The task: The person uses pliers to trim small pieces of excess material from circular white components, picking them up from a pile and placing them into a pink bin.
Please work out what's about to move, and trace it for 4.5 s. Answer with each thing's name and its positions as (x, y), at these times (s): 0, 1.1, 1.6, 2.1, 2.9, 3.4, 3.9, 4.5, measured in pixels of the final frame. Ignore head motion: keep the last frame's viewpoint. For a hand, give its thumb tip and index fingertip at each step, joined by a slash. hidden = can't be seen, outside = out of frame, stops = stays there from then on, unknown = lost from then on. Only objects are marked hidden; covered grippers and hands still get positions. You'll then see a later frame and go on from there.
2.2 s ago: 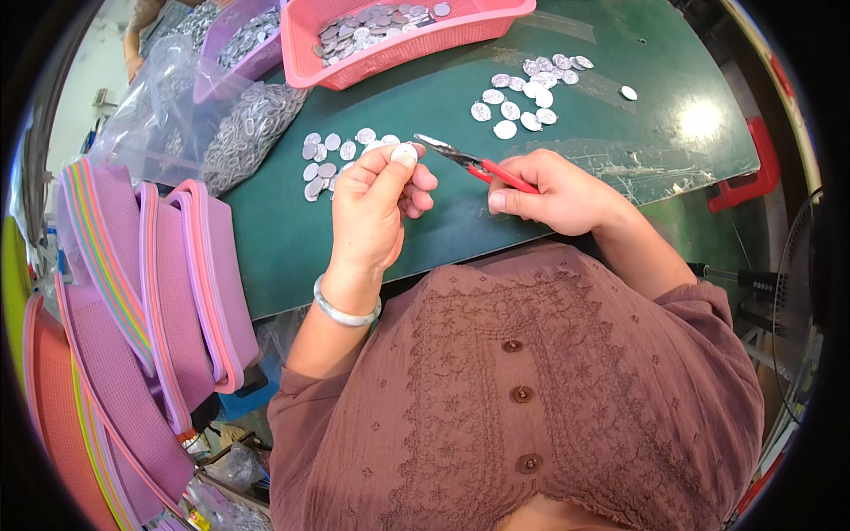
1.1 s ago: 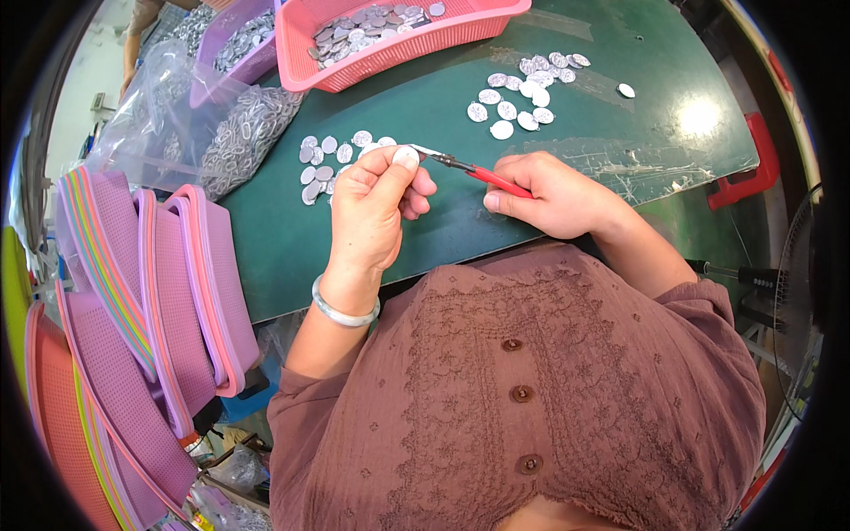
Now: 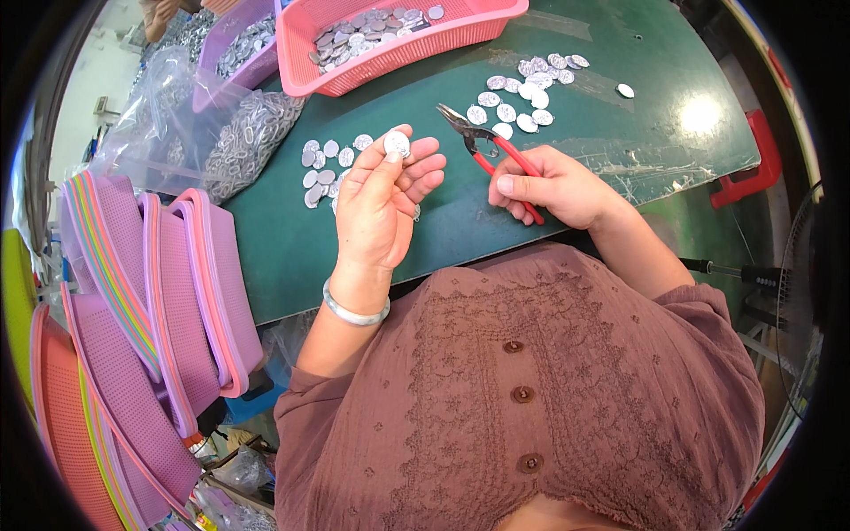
red-handled pliers: (479, 138) hidden (481, 141) (478, 150) (469, 166) (468, 165) (475, 153) (474, 151)
silvery white oval medallion: (396, 143) (480, 156) stops
silvery white oval medallion: hidden hidden (396, 142) (414, 141) (407, 148) (408, 150) (395, 145) (360, 146)
left hand: (392, 148)/(407, 131) (362, 166)/(365, 154) (397, 148)/(390, 134) (405, 144)/(409, 136) (408, 147)/(415, 144) (406, 149)/(413, 140) (392, 148)/(398, 144) (355, 154)/(361, 145)

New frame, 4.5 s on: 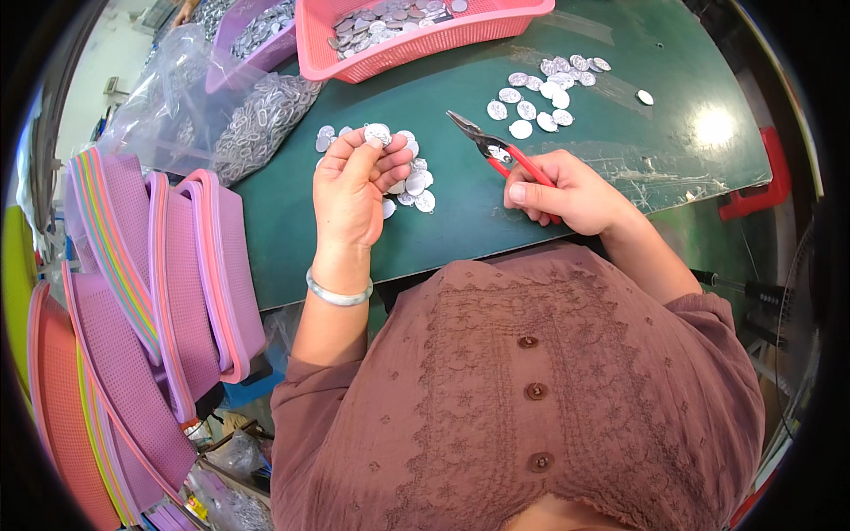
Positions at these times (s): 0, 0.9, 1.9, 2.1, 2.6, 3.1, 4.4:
red-handled pliers: (494, 146) (497, 147) (487, 162) (486, 162) (494, 148) (493, 148) (486, 165)
silvery white oval medallion: (377, 134) hidden (418, 170) (422, 170) (427, 175) (432, 180) (416, 176)
silvery white oval medallion: hidden hidden (427, 133) (443, 150) (463, 154) (443, 141) (426, 141)
left hand: (372, 142)/(378, 134) (406, 153)/(396, 146) (423, 142)/(422, 134) (426, 139)/(430, 125) (451, 155)/(448, 129) (437, 148)/(446, 140) (425, 139)/(418, 139)

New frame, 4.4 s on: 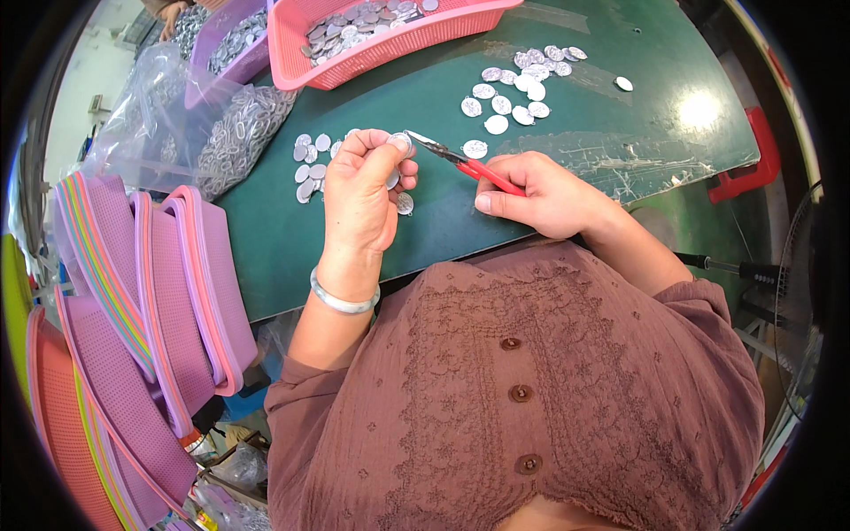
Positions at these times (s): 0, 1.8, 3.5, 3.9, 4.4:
red-handled pliers: (462, 163) (468, 146) (460, 163) stops
left hand: (398, 141)/(392, 142) (367, 140)/(383, 123) (390, 146)/(399, 145) (397, 144)/(403, 144) (396, 141)/(404, 143)

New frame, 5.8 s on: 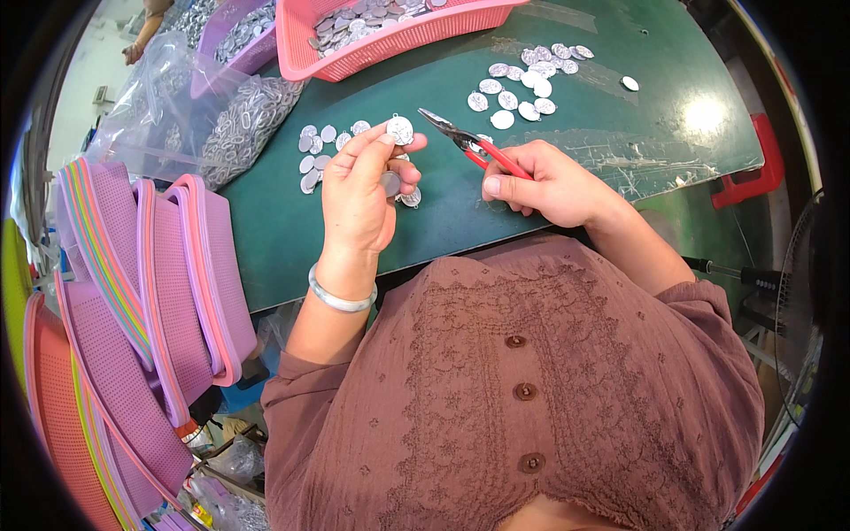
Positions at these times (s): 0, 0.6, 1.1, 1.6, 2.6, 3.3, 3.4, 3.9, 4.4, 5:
red-handled pliers: (471, 143) (471, 142) (470, 141) (469, 142) (470, 150) (466, 161) (466, 161) (463, 159) (468, 147) (467, 148)
silvery white oval medallion: (400, 130) (391, 133) (373, 171) hidden hidden hidden hidden hidden hidden hidden
left hand: (385, 136)/(401, 126) (358, 128)/(393, 130) (334, 126)/(375, 137) (395, 181)/(404, 161) (400, 147)/(399, 132) (405, 144)/(406, 137) (405, 144)/(407, 138) (405, 148)/(407, 134) (400, 136)/(400, 131) (385, 136)/(387, 127)
right hand: (485, 185)/(501, 198) (485, 186)/(503, 197) (486, 187)/(500, 198) (486, 191)/(496, 197) (486, 196)/(500, 199) (483, 202)/(496, 199) (482, 200)/(497, 199) (482, 194)/(496, 205) stops

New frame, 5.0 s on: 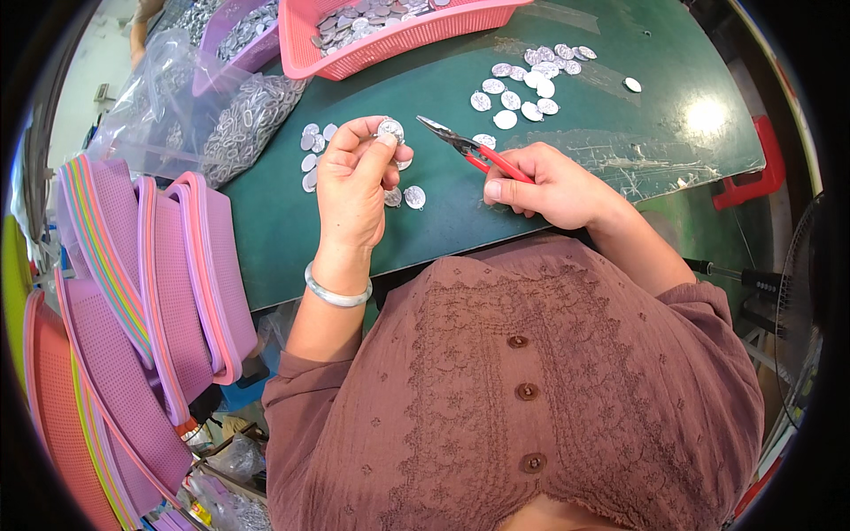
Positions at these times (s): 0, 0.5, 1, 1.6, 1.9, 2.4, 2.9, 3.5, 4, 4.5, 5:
silvery white oval medallion: (390, 131) (390, 144) (373, 195) hidden hidden hidden hidden hidden hidden hidden hidden
silvery white oval medallion: (414, 196) (414, 196) (414, 196) (410, 179) (397, 147) (401, 144) (406, 145) (404, 146) (390, 144) (395, 163) (365, 130)
left hand: (388, 135)/(390, 126) (347, 135)/(382, 123) (360, 136)/(383, 137) (411, 184)/(403, 175) (405, 147)/(400, 138) (408, 141)/(407, 135) (413, 141)/(413, 136) (411, 143)/(411, 136) (365, 132)/(393, 133) (364, 127)/(403, 119) (361, 121)/(374, 95)

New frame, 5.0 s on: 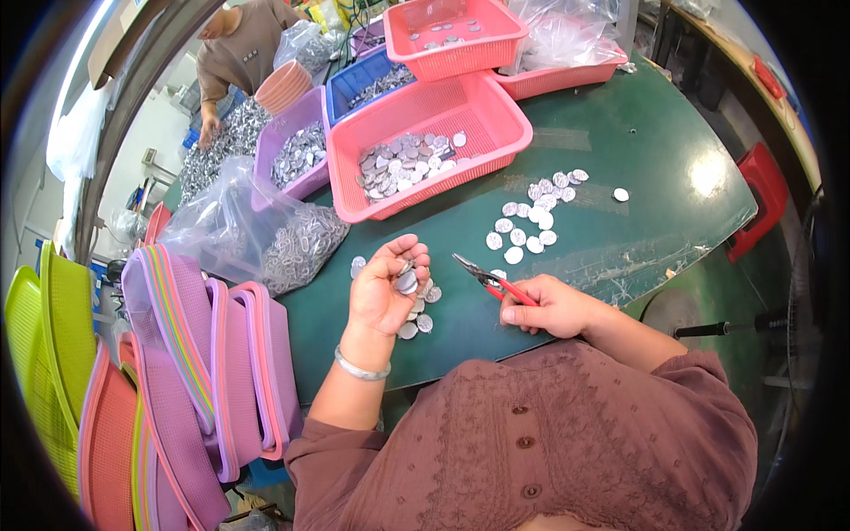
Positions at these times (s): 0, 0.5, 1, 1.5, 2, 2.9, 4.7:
silvery white oval medallion: hidden hidden hidden (394, 278) (428, 267) (438, 282) (433, 272)
left hand: (401, 263)/(410, 240) (360, 137)/(370, 132) (400, 275)/(406, 257) (391, 280)/(388, 267) (427, 267)/(433, 256) (442, 277)/(442, 275) (423, 275)/(435, 263)

